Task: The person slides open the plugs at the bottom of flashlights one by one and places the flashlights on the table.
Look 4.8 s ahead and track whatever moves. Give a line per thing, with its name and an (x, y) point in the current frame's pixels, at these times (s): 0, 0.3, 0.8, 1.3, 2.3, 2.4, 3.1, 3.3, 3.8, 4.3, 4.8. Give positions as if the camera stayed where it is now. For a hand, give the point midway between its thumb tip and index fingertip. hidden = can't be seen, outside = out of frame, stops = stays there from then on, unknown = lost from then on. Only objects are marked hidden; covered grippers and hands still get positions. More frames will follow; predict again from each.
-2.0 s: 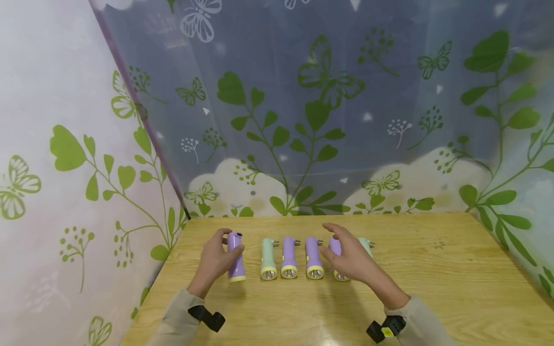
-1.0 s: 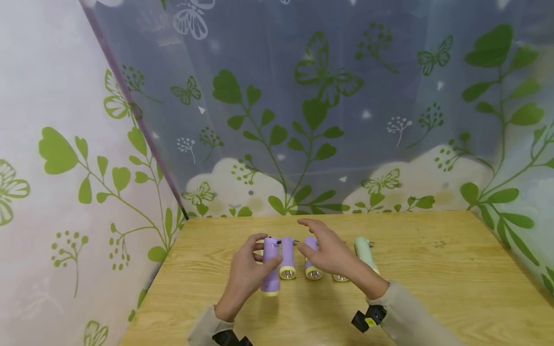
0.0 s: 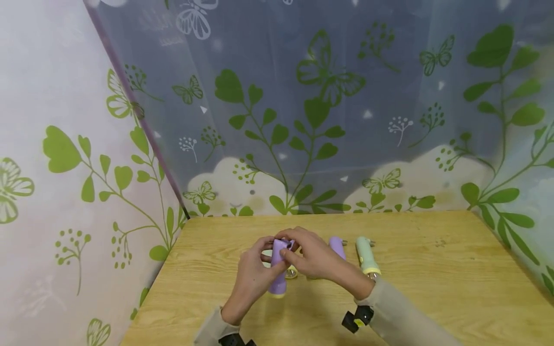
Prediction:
purple flashlight with yellow rim: (278, 268) (277, 270) (275, 270) (275, 271) (276, 272) (276, 271) (277, 273) (278, 273) (275, 270) (266, 266) (259, 266)
left hand: (284, 245) (282, 245) (282, 246) (282, 247) (283, 248) (283, 248) (282, 250) (281, 249) (277, 245) (268, 242) (261, 242)
right hand: (279, 242) (277, 243) (275, 244) (276, 246) (279, 248) (280, 249) (280, 248) (280, 247) (288, 242) (282, 271) (267, 288)

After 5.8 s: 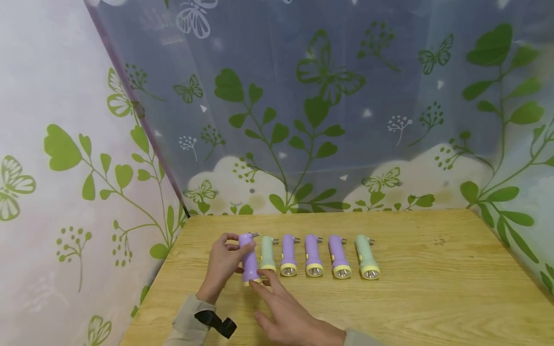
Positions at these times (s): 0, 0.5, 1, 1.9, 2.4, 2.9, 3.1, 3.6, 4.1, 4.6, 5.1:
right hand: (254, 290) (250, 286) (247, 282) stops

